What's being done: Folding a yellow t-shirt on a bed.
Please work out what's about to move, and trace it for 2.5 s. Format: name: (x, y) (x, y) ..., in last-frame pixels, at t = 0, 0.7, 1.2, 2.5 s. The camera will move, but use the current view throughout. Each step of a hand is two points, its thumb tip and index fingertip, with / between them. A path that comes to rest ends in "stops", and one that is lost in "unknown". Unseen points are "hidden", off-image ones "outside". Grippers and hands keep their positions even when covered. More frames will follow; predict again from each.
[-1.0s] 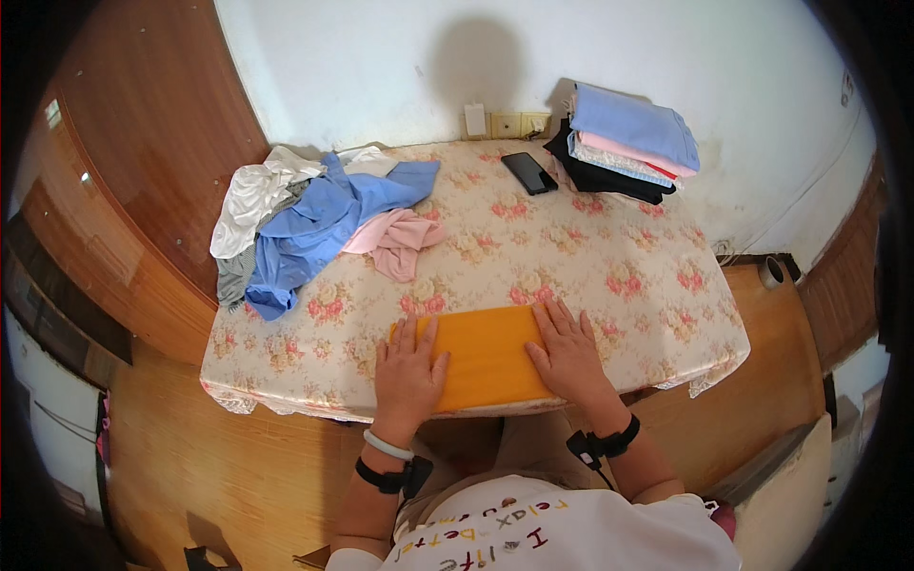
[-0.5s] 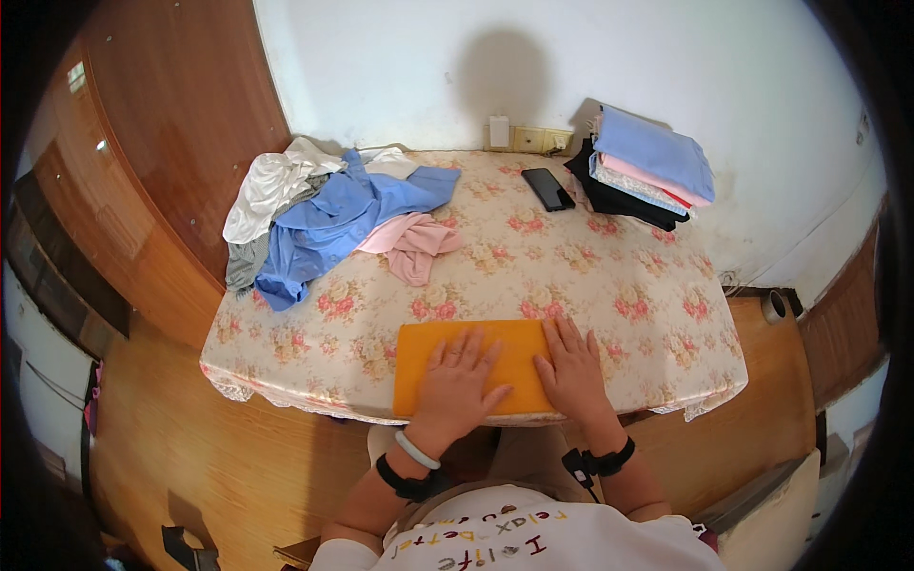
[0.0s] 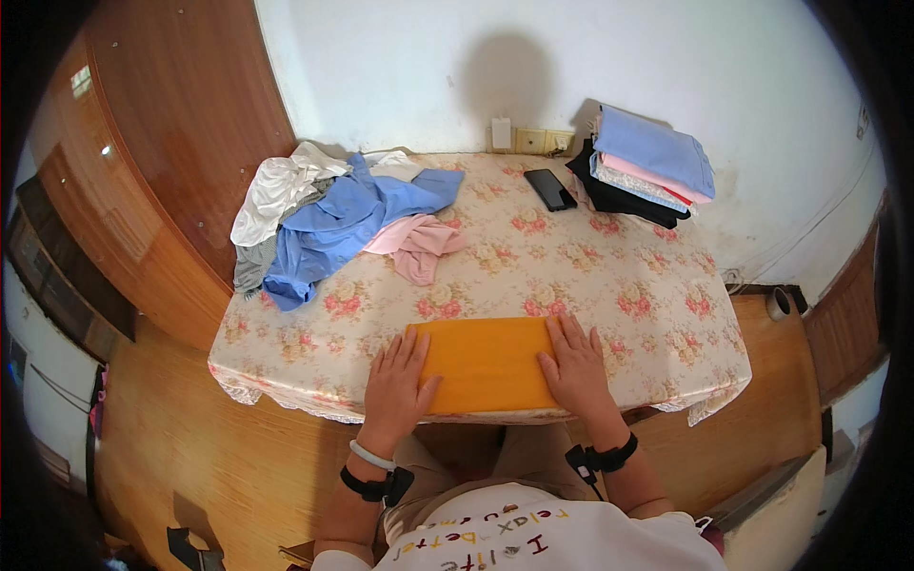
folded yellow t-shirt: (484, 364) (484, 364) (504, 357) (665, 219)
left hand: (437, 378)/(422, 337) (422, 392)/(436, 368) (443, 384)/(458, 360) (416, 369)/(403, 345)
right hand: (542, 355)/(554, 319) (551, 352)/(560, 323) (526, 417)/(499, 424) (691, 195)/(674, 193)

